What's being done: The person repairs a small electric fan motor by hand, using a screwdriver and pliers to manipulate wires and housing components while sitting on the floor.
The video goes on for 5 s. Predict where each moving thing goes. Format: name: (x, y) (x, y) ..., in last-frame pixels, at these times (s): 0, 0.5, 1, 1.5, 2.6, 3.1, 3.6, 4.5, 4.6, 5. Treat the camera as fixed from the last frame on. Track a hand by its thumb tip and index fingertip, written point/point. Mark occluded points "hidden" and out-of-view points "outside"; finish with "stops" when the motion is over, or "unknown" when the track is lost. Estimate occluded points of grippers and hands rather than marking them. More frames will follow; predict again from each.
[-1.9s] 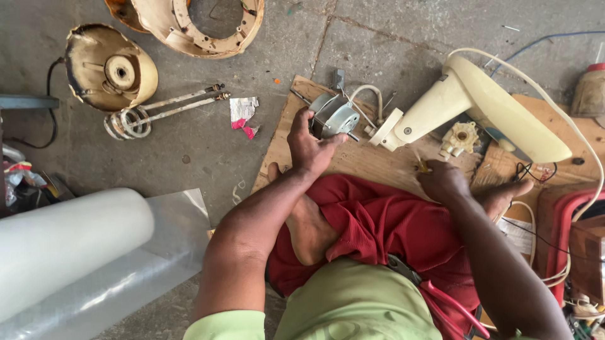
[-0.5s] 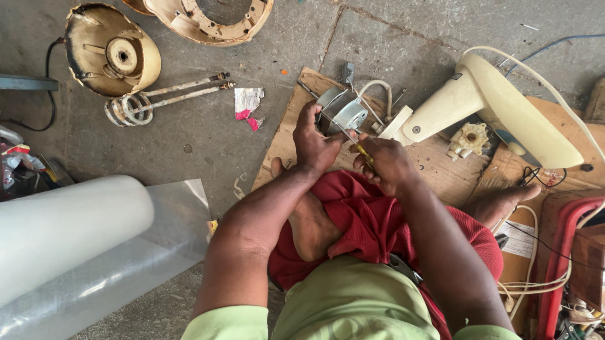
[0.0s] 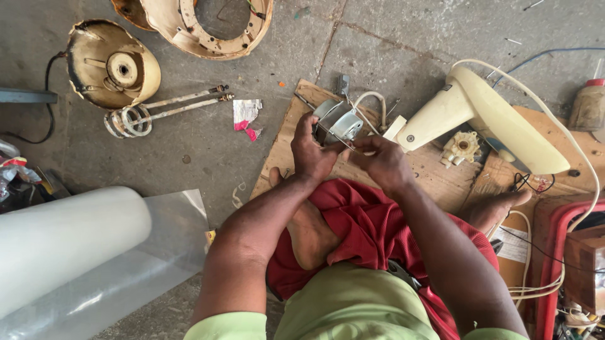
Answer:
yellow-handled screwdriver: (354, 149) (352, 146) (348, 148) (348, 144) (352, 149) (347, 144) (338, 143) (342, 146) (340, 143) (337, 136)
right hand: (354, 146)/(356, 144) (354, 146)/(355, 145) (349, 148)/(352, 152) (348, 149)/(353, 148) (348, 152)/(354, 146) (352, 144)/(356, 139) (344, 157)/(340, 143) (347, 154)/(346, 143) (348, 155)/(345, 142) (341, 144)/(340, 135)

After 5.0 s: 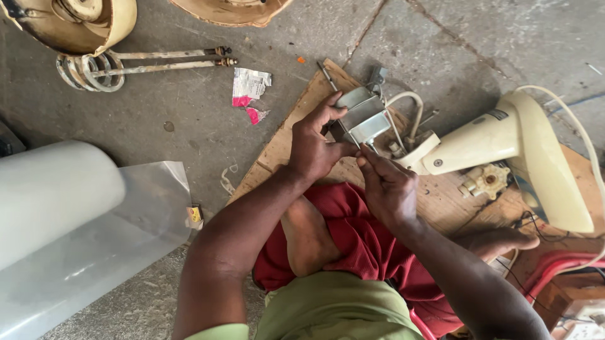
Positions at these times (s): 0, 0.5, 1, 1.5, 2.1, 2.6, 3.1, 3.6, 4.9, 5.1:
silver fan motor: (360, 116) (360, 113) (360, 112) (357, 109) (358, 115) (359, 106) (358, 106) (353, 133) (352, 114) (353, 113)
yellow-handled screwdriver: (359, 147) (361, 151) (363, 153) (362, 153) (358, 149) (360, 144) (360, 144) (356, 166) (551, 305) (583, 259)
cream fan base with stand and cord: (518, 146) (518, 146) (518, 146) (518, 146) (518, 146) (518, 146) (518, 146) (518, 146) (478, 192) (483, 196)
left hand: (360, 146)/(346, 110) (359, 147)/(345, 110) (359, 148)/(345, 109) (352, 146)/(339, 111) (359, 141)/(343, 102) (361, 138)/(342, 98) (359, 139)/(343, 97) (348, 159)/(337, 118) (351, 146)/(341, 85) (351, 145)/(341, 84)
right hand: (362, 158)/(363, 146) (365, 158)/(362, 148) (371, 155)/(361, 151) (370, 153)/(367, 158) (361, 153)/(364, 143) (365, 149)/(364, 146) (365, 146)/(360, 146) (354, 176)/(356, 165) (539, 311)/(521, 306) (567, 256)/(559, 262)

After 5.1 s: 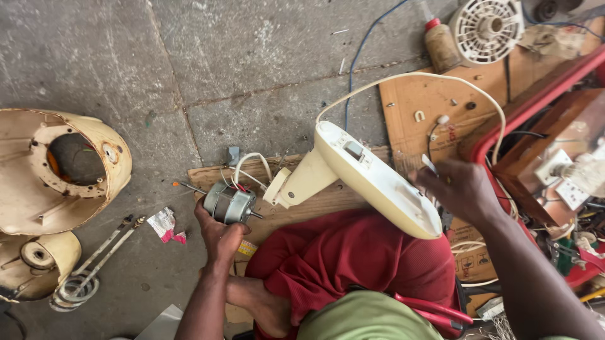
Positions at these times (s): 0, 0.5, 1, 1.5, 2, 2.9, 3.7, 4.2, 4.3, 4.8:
yellow-handled screwdriver: (432, 168) (404, 86) (400, 70) (430, 101) (445, 121) (458, 154) (493, 117) hidden hidden hidden
oil bottle with red cap: (441, 46) (441, 46) (441, 46) (441, 46) (441, 46) (441, 46) (441, 46) (441, 46) (441, 46) (438, 67)
brown cardboard sheet: (444, 113) (444, 113) (441, 138) (431, 145) (431, 133) (433, 127) (426, 123) (408, 111) stops
right hand: (418, 178)/(426, 180) (387, 102)/(394, 101) (384, 93)/(399, 89) (412, 114)/(419, 106) (426, 132)/(428, 120) (439, 164)/(439, 150) (485, 127)/(473, 116) (474, 122)/(469, 102) (470, 100)/(466, 81) (447, 63)/(445, 47)

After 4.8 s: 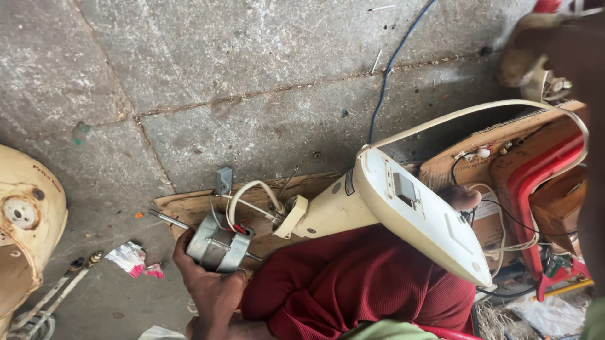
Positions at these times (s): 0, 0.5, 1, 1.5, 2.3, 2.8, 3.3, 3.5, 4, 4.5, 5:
silver fan motor: (218, 245) (228, 236) (219, 241) (217, 241) (221, 238) (219, 241) (218, 239) (213, 244) (219, 243) stops
yellow-handled screwdriver: hidden hidden (570, 75) (507, 91) (367, 125) (507, 52) outside hidden hidden hidden (544, 52)
round vented plastic motor cover: (548, 85) (549, 74) (551, 64) (569, 46) (323, 60) (286, 65) stops
oil bottle with red cap: (522, 52) hidden hidden hidden hidden outside hidden hidden hidden hidden hidden
brown cardboard sheet: (492, 146) (492, 146) (492, 146) (492, 146) (492, 146) (492, 146) (492, 146) (500, 131) (508, 134) (511, 139) (505, 137)
right hand: (534, 45)/(536, 20) (523, 55)/(525, 35) (522, 68)/(525, 52) (521, 78)/(525, 66) (371, 132)/(373, 124) (382, 104)/(372, 94) (545, 44)/(545, 34) (554, 39)/(556, 30) (561, 38)/(564, 30) (566, 39)/(568, 35) (535, 34)/(539, 33)

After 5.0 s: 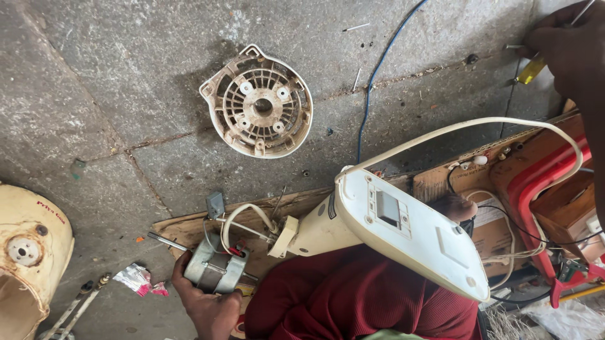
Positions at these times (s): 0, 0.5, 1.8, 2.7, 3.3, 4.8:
silver fan motor: (216, 266) (216, 263) (215, 260) (217, 257) (220, 253) (219, 250)
yellow-handled screwdriver: (544, 57) (545, 79) hidden hidden (389, 154) (502, 121)
brown cardboard sheet: (496, 156) (505, 156) (479, 118) stops
small metal bolt: (515, 46) (555, 57) hidden hidden hidden hidden
left hand: (233, 287)/(187, 252) (233, 285)/(188, 250) (234, 281)/(188, 248) (233, 278)/(190, 245) (233, 278)/(191, 243) (236, 271)/(193, 242)
right hand: (532, 38)/(537, 37) (526, 76)/(534, 68) (536, 103)/(537, 99) (498, 174)/(488, 161) (402, 159)/(396, 140) (475, 136)/(482, 134)

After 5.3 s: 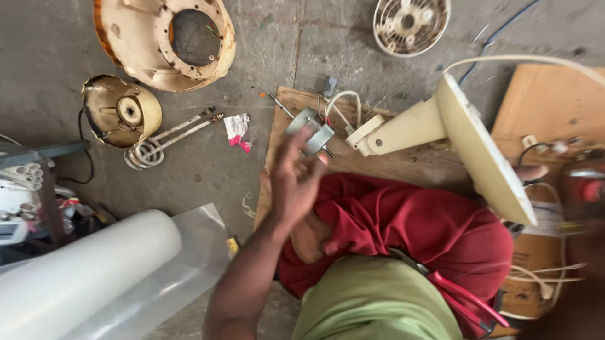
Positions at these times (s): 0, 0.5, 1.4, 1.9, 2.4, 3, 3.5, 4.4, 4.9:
yellow-handled screwdriver: (520, 197) (416, 268) (405, 265) (407, 268) (408, 267) (418, 263) (419, 262) (425, 259) hidden
small metal bolt: hidden (372, 258) (374, 253) (376, 254) (375, 252) (379, 248) (379, 247) (389, 238) (393, 228)
left hand: (325, 160)/(309, 133) (366, 249)/(371, 241) (365, 250)/(371, 238) (367, 257)/(371, 243) (367, 254)/(368, 240) (369, 245)/(370, 233) (370, 244)/(370, 231) (368, 262)/(365, 232) (364, 260)/(363, 222)
right hand: (564, 192)/(563, 189) (379, 270)/(380, 266) (385, 252)/(376, 262) (387, 256)/(377, 258) (386, 254)/(380, 259) (384, 258)/(384, 253) (385, 255)/(385, 254) (393, 254)/(391, 235) (399, 257)/(396, 247)

